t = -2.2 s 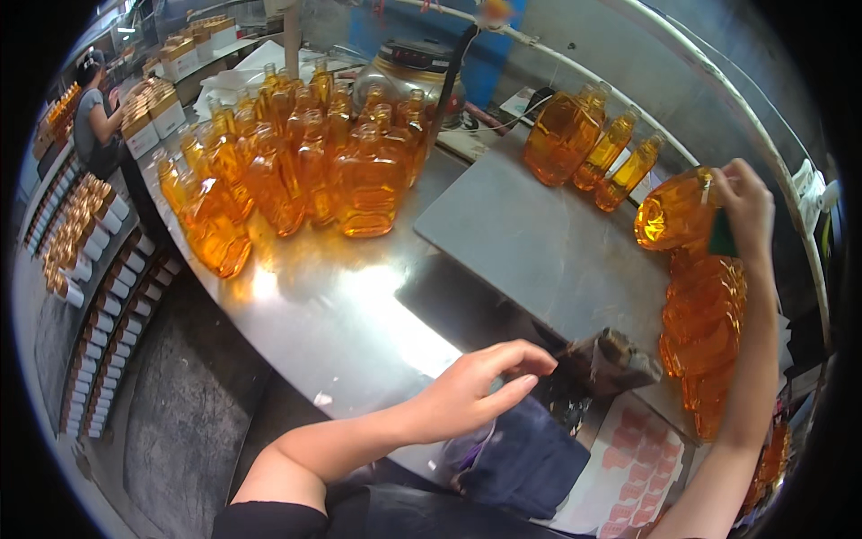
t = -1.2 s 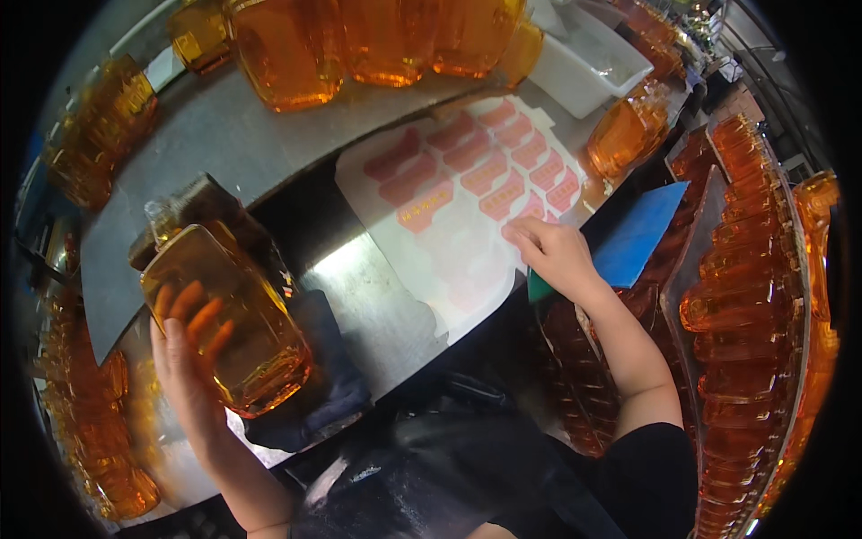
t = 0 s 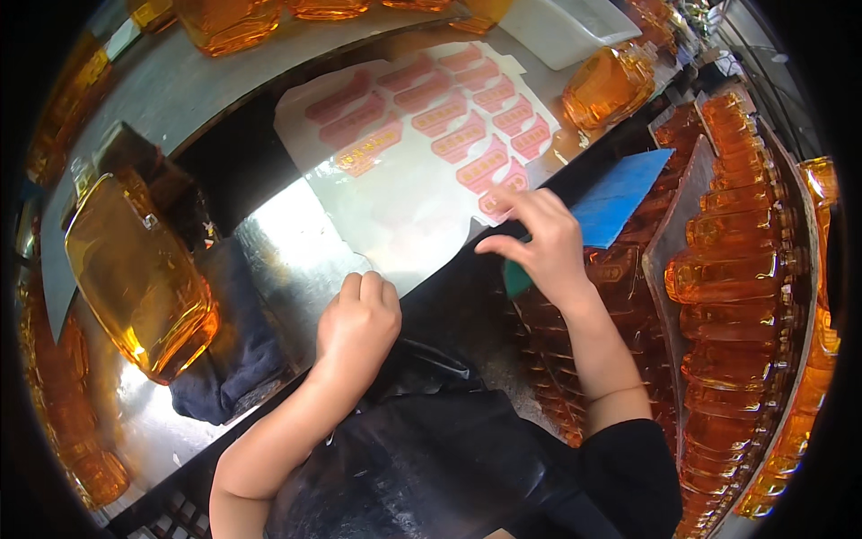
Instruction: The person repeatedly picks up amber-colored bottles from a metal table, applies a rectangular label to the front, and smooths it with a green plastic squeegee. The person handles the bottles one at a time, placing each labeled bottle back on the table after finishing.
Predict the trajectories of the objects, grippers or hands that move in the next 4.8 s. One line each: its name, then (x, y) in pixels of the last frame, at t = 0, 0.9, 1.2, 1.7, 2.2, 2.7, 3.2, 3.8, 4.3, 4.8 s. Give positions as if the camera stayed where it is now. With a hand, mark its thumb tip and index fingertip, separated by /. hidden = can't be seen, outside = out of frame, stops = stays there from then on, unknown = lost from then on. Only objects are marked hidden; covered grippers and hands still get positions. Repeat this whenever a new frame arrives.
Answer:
green plastic squeegee: (516, 278) (184, 271) (183, 290) (183, 313) (186, 300) (191, 296) (133, 166) (150, 196) (55, 175) (151, 400)
amber glass bottle: (140, 276) (174, 267) (160, 262) (168, 270) (157, 268) (160, 267) (157, 266) (105, 293) (122, 274) (121, 273)
pink label with gold characters: (504, 193) (151, 125) (151, 255) (144, 265) (138, 259) (146, 259) (138, 255) (83, 291) stops
left hand: (375, 306)/(376, 303) (226, 368)/(92, 300) (196, 368)/(89, 281) (165, 306)/(100, 222) (164, 317)/(102, 231) (168, 316)/(104, 230) (167, 310)/(88, 231) (82, 371)/(65, 272) (79, 337)/(83, 267) (71, 342)/(87, 271)
right hand: (473, 257)/(484, 199) (159, 197)/(128, 191) (186, 314)/(165, 299) (174, 307)/(116, 218) (176, 307)/(117, 216) (181, 306)/(128, 215) (119, 151)/(118, 112) (176, 221)/(148, 227) (71, 183)/(54, 175) (159, 330)/(143, 355)

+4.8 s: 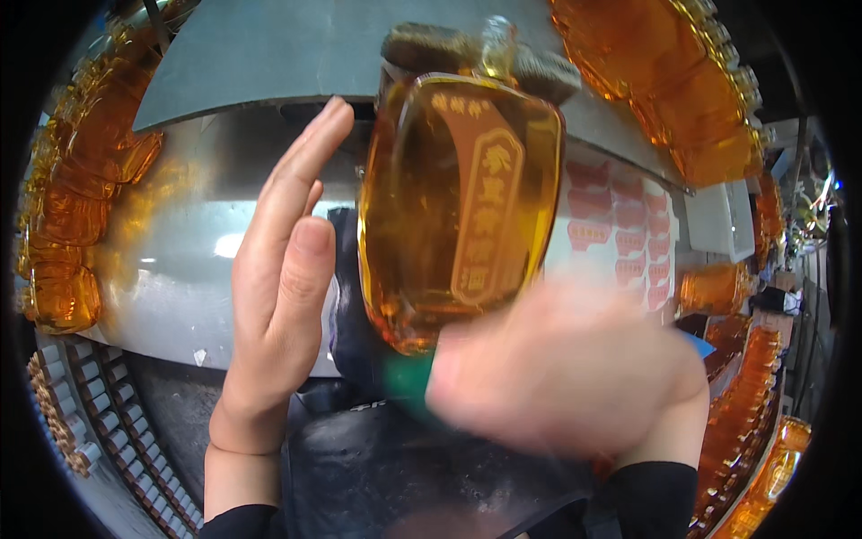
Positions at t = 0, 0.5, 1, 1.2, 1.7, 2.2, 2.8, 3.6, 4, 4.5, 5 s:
green plastic squeegee: (408, 381) (676, 249) hidden outside (662, 74) (574, 326) (582, 396) (572, 369) (558, 337) (561, 340) (667, 130)
amber glass bottle: (461, 209) (497, 235) outside outside outside outside hidden hidden hidden hidden hidden
amber glass bottle: outside outside outside outside outside (373, 216) (441, 217) (459, 236) stops
pink label with gold characters: (485, 202) (539, 254) outside outside hidden hidden hidden hidden hidden hidden hidden
pink label with gold characters: (589, 234) (589, 234) (589, 234) (589, 234) (589, 236) (589, 237) (585, 331) (486, 232) (477, 223) (478, 225) (483, 227)
left hand: (312, 229)/(330, 121) (430, 171)/(472, 158) (170, 134)/(190, 101) outside outside (305, 136)/(339, 112) (425, 326)/(337, 134) (444, 287)/(471, 143) (468, 304)/(452, 127) (464, 306)/(455, 140) (476, 316)/(453, 135)
right hand: (491, 319)/(461, 337) (646, 250)/(660, 174) unknown

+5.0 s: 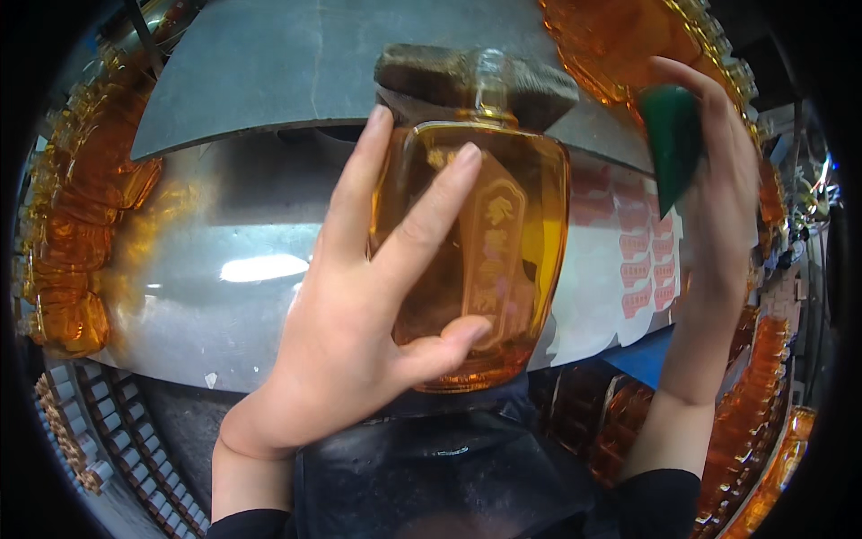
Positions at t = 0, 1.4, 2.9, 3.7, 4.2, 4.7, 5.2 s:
green plastic squeegee: (669, 141) (410, 415) outside (576, 297) hidden hidden hidden
amber glass bottle: (471, 253) (485, 251) outside outside outside hidden hidden
amber glass bottle: hidden hidden outside (324, 196) (443, 239) (462, 257) (472, 255)
pink label with gold characters: (490, 249) (508, 249) outside outside hidden hidden hidden
pink label with gold characters: hidden hidden hidden (596, 213) (579, 330) (513, 278) (493, 244)
left hand: (487, 335)/(458, 158) (285, 256)/(303, 162) outside (192, 174)/(264, 130) (388, 219)/(356, 135) (454, 387)/(350, 202) (469, 316)/(469, 160)
right hand: (684, 113)/(632, 80) (427, 385)/(406, 364) outside (571, 258)/(580, 229) (565, 363)/(575, 342) (543, 306)/(524, 272) (493, 331)/(502, 203)

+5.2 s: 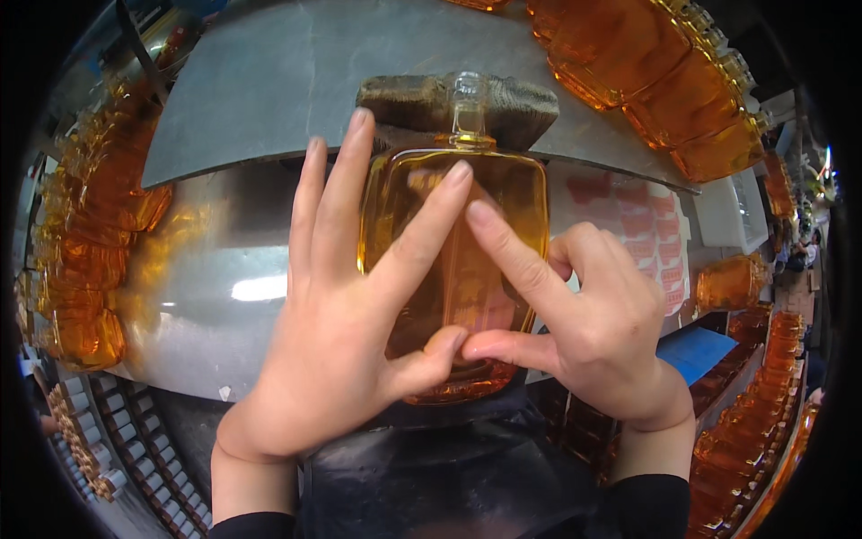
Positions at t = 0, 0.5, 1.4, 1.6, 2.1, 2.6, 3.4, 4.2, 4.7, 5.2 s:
green plastic squeegee: hidden (559, 367) (668, 190) (640, 204) (483, 323) (525, 318) (599, 306) outside (688, 283) (600, 303)
amber glass bottle: (455, 272) (443, 261) (447, 265) (451, 265) (462, 264) (441, 267) (456, 266) outside stops
amber glass bottle: hidden hidden hidden hidden hidden hidden hidden outside outside (356, 253)
pink label with gold characters: (469, 263) (473, 270) (476, 268) (469, 263) (476, 245) (476, 245) (476, 265) outside outside outside
left hand: (459, 330)/(447, 182) (463, 337)/(434, 186) (471, 340)/(431, 166) (472, 337)/(429, 170) (417, 369)/(322, 165) (495, 348)/(395, 173) (340, 184)/(404, 171) outside outside (271, 208)/(326, 189)
right hand: (483, 343)/(483, 221) (484, 343)/(480, 200) (680, 142)/(624, 107) (650, 175)/(644, 120) (500, 381)/(474, 384) (508, 323)/(494, 317) (561, 345)/(558, 257) outside (703, 208)/(654, 213) (615, 262)/(609, 246)

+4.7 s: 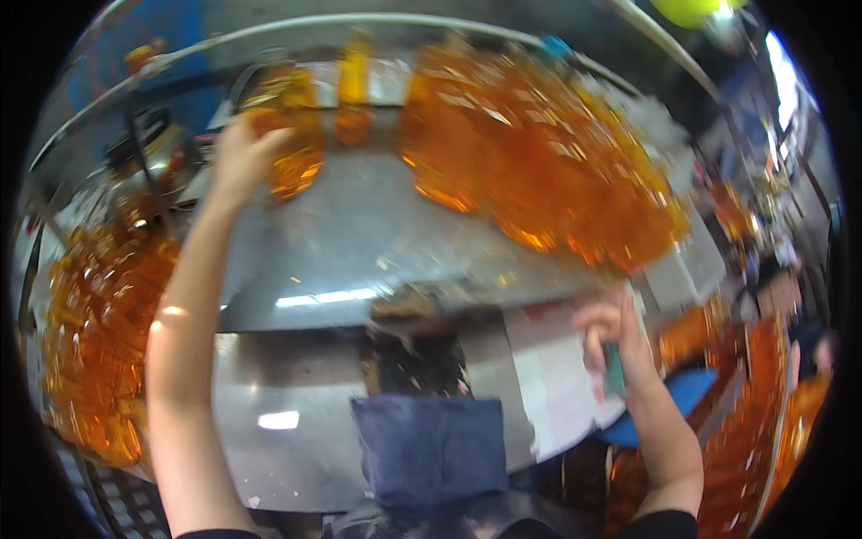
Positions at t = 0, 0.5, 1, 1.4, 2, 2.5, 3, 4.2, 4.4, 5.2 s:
green plastic squeegee: (614, 369) (563, 390) (562, 457) (576, 468) (554, 463) (518, 454) (521, 452) (521, 458) (543, 452) (416, 302)
amber glass bottle: (287, 132) (371, 406) (406, 399) (412, 392) (436, 410) (434, 410) (433, 410) (437, 408) (430, 414) (441, 404)
pink label with gold characters: (532, 301) (532, 301) (548, 393) (558, 426) (445, 425) (445, 418) (446, 415) (446, 404) (441, 412) (447, 407)
left hand: (286, 131)/(272, 124) (303, 384)/(331, 359) (367, 443)/(316, 371) (424, 463)/(341, 389) (450, 505)/(365, 394) (438, 443)/(393, 350) (445, 445)/(406, 353) (449, 449)/(418, 363) (419, 439)/(363, 349) (454, 445)/(359, 349)
right hand: (617, 312)/(579, 327) (568, 355)/(561, 342) (552, 422)/(542, 405) (564, 435)/(563, 431) (482, 462)/(475, 434) (463, 450)/(445, 359) (464, 443)/(442, 360) (470, 447)/(449, 370) (492, 435)/(472, 342) (434, 304)/(419, 286)

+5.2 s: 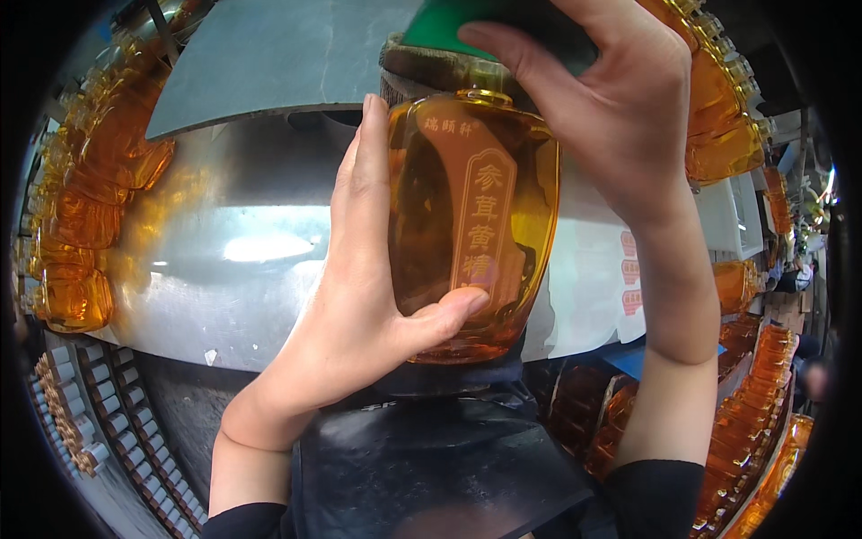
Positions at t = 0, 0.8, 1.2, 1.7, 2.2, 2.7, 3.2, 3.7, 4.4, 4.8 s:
green plastic squeegee: (471, 27) (448, 115) (446, 195) outside hidden outside outside hidden (625, 336) (566, 372)
amber glass bottle: (469, 226) (454, 232) (454, 232) (520, 333) outside outside outside stops
amber glass bottle: hidden hidden hidden outside outside outside outside outside (384, 197) (346, 197)
pink label with gold characters: (482, 216) (471, 237) (471, 237) hidden hidden hidden hidden hidden hidden hidden
pink label with gold characters: hidden hidden hidden hidden hidden hidden hidden hidden (630, 235) (591, 277)
left hand: (473, 293)/(370, 108) (296, 237)/(337, 138) (266, 204)/(326, 131) (463, 290)/(522, 236) (126, 223)/(131, 197) (137, 253)/(139, 238) (127, 250)/(130, 237) (286, 21)/outside (368, 162)/(372, 127) (272, 185)/(288, 134)
right hand: (496, 44)/outside (494, 101)/(471, 77) (502, 306)/(472, 307) (566, 354)/(602, 274) unknown

